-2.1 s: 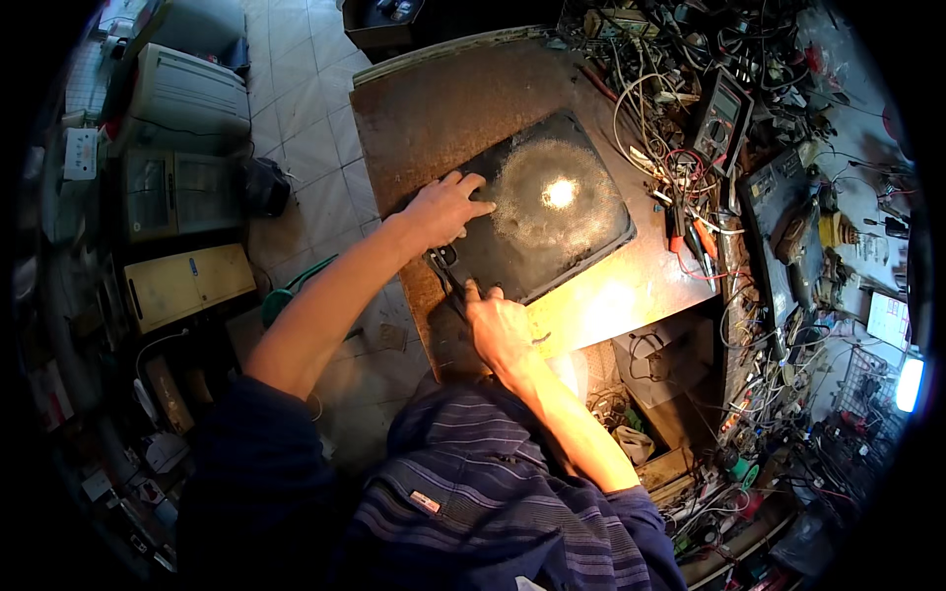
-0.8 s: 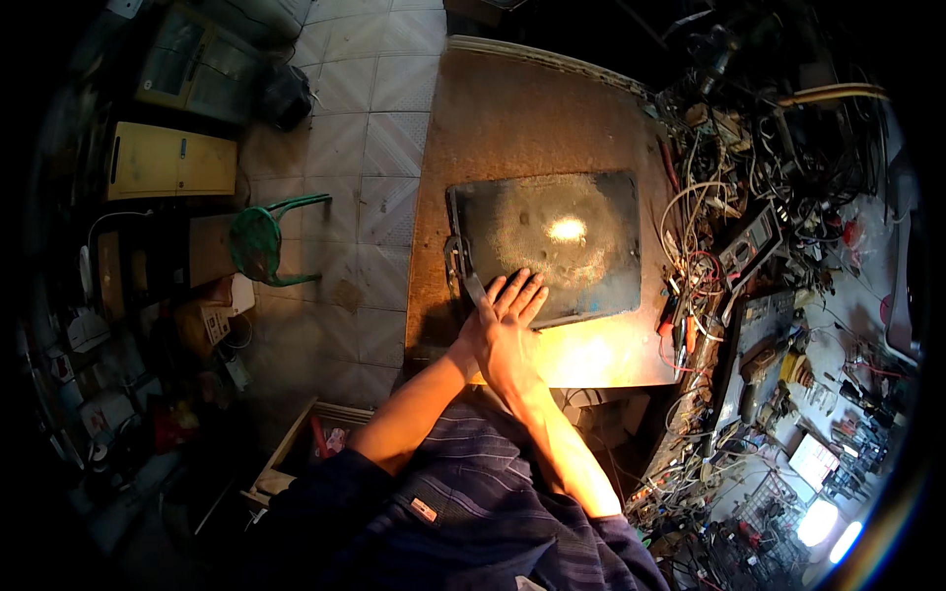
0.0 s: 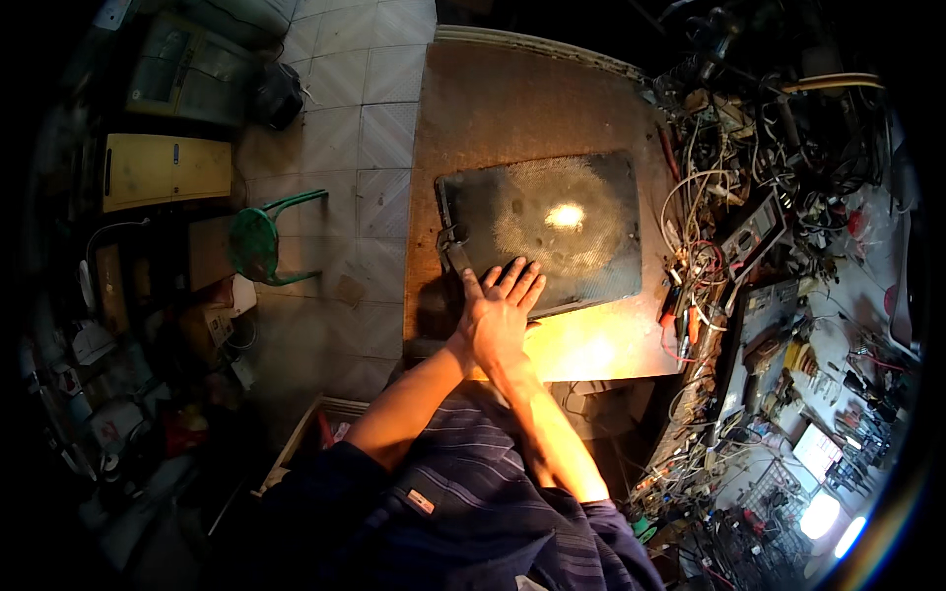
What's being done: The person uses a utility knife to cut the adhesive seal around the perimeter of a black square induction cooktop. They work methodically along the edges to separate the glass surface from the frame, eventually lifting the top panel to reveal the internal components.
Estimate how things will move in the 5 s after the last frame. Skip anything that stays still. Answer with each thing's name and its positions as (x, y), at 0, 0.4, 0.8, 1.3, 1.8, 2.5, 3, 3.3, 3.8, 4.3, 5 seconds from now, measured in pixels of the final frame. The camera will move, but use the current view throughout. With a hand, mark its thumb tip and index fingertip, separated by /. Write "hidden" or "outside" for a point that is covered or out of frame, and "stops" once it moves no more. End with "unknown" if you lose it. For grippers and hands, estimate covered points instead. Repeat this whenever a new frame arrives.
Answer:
utility knife: (463, 266) (464, 271) (460, 254) (466, 262) (457, 216) (457, 217) (454, 194) (522, 271) (565, 350) (605, 367) (611, 352)
long strip of dark adhesive seal: (445, 241) (445, 241) (445, 241) (445, 241) (445, 241) (445, 241) (445, 241) (445, 241) (438, 235) (431, 228) (438, 296)
right hand: (481, 295)/(494, 273) (480, 295)/(483, 268) (482, 290)/(492, 265) (474, 281)/(492, 272) (464, 250)/(471, 236) (462, 250)/(470, 231) (461, 231)/(465, 210) (526, 302)/(530, 277) (560, 376)/(569, 355) (598, 388)/(610, 368) (610, 372)/(617, 352)

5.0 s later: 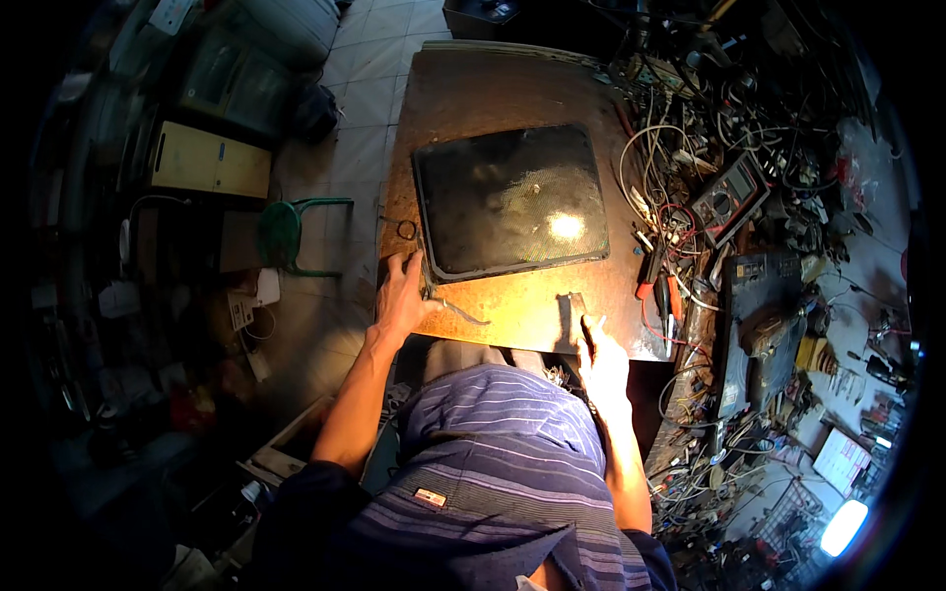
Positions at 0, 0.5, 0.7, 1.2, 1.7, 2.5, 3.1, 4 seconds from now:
black rectangular cooktop glass panel: (510, 201) (510, 201) (510, 201) (510, 201) (510, 201) (510, 201) (510, 201) (521, 221)
utility knife: (581, 318) (567, 316) (562, 311) (515, 341) (532, 351) (339, 359) (454, 329) (453, 326)
long strip of dark adhesive seal: (411, 248) (404, 237) (403, 247) (349, 157) (374, 73) hidden hidden hidden
left hand: (436, 303)/(415, 249) (398, 238)/(390, 225) (418, 246)/(421, 227) (391, 182)/(392, 171) (385, 98)/(390, 93) (481, 49)/(492, 42) (355, 135)/(341, 143) (426, 208)/(432, 172)
right hand: (581, 340)/(588, 319) (570, 337)/(574, 318) (561, 331)/(567, 309) (504, 349)/(519, 331) (519, 358)/(540, 341) (328, 338)/(355, 368) (433, 330)/(458, 331) (433, 340)/(455, 333)

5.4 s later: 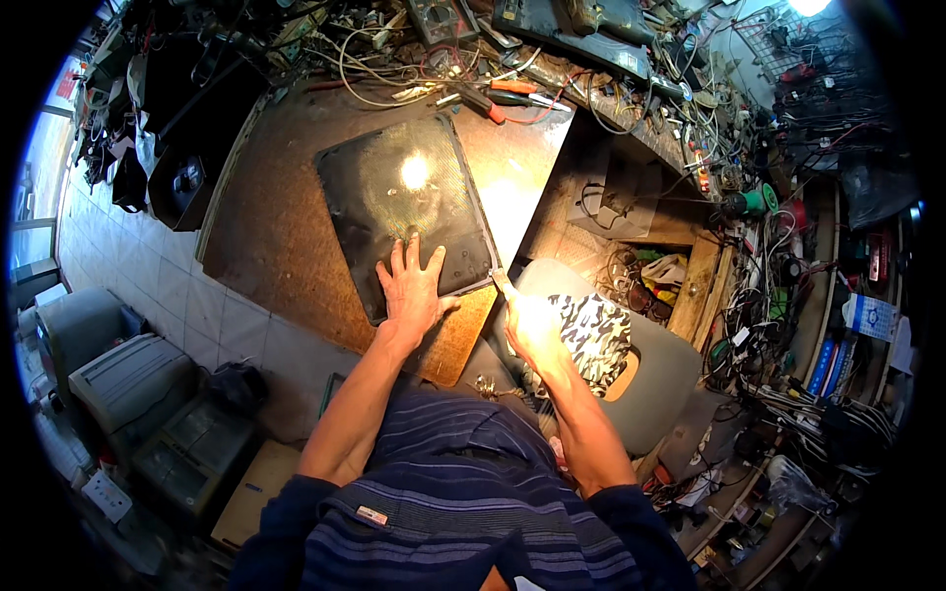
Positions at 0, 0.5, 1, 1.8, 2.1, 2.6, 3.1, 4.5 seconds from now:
utility knife: (504, 287) (498, 265) (461, 165) (506, 287) (509, 280) (472, 294) hidden (500, 298)
left hand: (452, 298)/(437, 251) (463, 266)/(454, 229) (467, 266)/(456, 231) (463, 260)/(455, 228) (446, 251)/(433, 210) (445, 263)/(425, 203) (441, 264)/(429, 202) (423, 264)/(422, 204)
right hand: (516, 304)/(503, 275) (509, 285)/(497, 254) (469, 175)/(476, 174) (520, 315)/(506, 280) (538, 297)/(510, 271) (485, 291)/(507, 299) (407, 340)/(390, 329) (506, 322)/(499, 292)

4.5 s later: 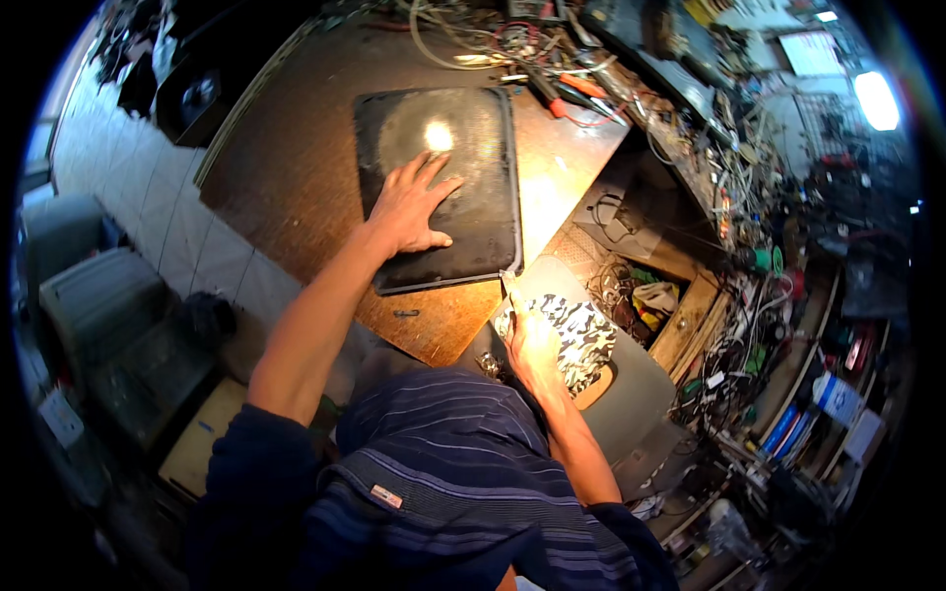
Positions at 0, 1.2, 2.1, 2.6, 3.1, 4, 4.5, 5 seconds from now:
black rectangular cooktop glass panel: (439, 188) (435, 184) (434, 179) (431, 177) (429, 175) (422, 172) stops
utility knife: (514, 294) (488, 227) (489, 220) (496, 233) (484, 235) (471, 229) (518, 232) (514, 187)
left hand: (444, 240)/(460, 178) (448, 249)/(442, 208) (455, 243)/(444, 203) unknown
right hand: (514, 319)/(515, 288) (502, 252)/(498, 230) (500, 252)/(498, 222) (507, 263)/(500, 230) (497, 264)/(490, 232) (477, 253)/(480, 229) (528, 262)/(526, 231) (525, 212)/(523, 182)

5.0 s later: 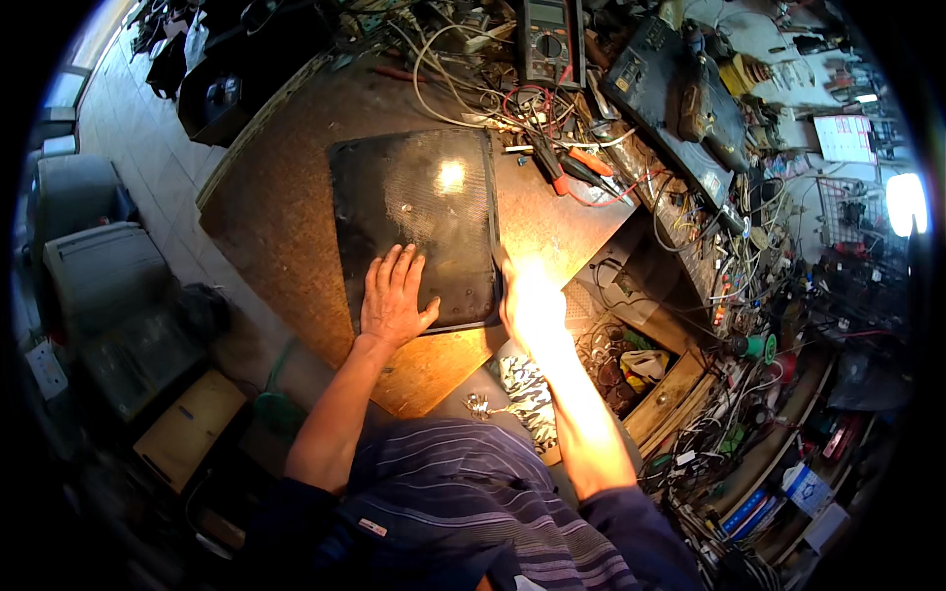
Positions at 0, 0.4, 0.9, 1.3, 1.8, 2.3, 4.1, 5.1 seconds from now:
utility knife: (503, 263) (494, 211) (500, 305) (467, 311) (337, 213) (272, 140) (526, 242) (518, 311)
left hand: (433, 297)/(419, 255) (429, 294)/(418, 254) (437, 291)/(425, 249) (396, 324)/(383, 301) (318, 297)/(291, 304) (326, 300)/(298, 308) (411, 334)/(414, 331) (424, 328)/(394, 288)
right hand: (509, 290)/(513, 260) (506, 235)/(504, 211) (499, 331)/(511, 294) (464, 336)/(475, 330) (330, 225)/(322, 203) (293, 139)/(287, 142) (539, 274)/(551, 273) (532, 329)/(542, 311)

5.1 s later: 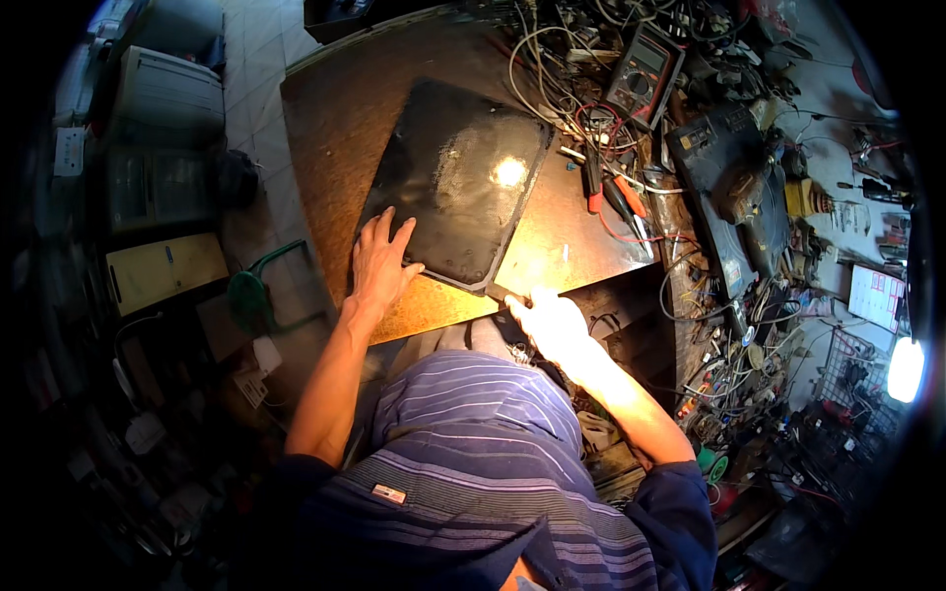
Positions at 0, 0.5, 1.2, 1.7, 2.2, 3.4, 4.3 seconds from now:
black rectangular cooktop glass panel: (455, 183) (458, 182) (450, 181) (455, 184) (463, 186) (442, 198) (421, 214)
utility knife: (506, 295) (441, 282) (408, 266) (406, 260) (347, 245) (516, 204) (504, 310)
left hand: (417, 269)/(410, 220) (389, 244)/(415, 218) (340, 216)/(353, 194) (449, 311)/(454, 295) (436, 286)/(456, 266) (396, 228)/(358, 207) (461, 249)/(453, 213)
right hand: (509, 317)/(528, 308) (452, 301)/(455, 285) (420, 286)/(424, 273) (408, 281)/(420, 276) (383, 270)/(367, 240) (512, 227)/(520, 201) (506, 341)/(509, 302)

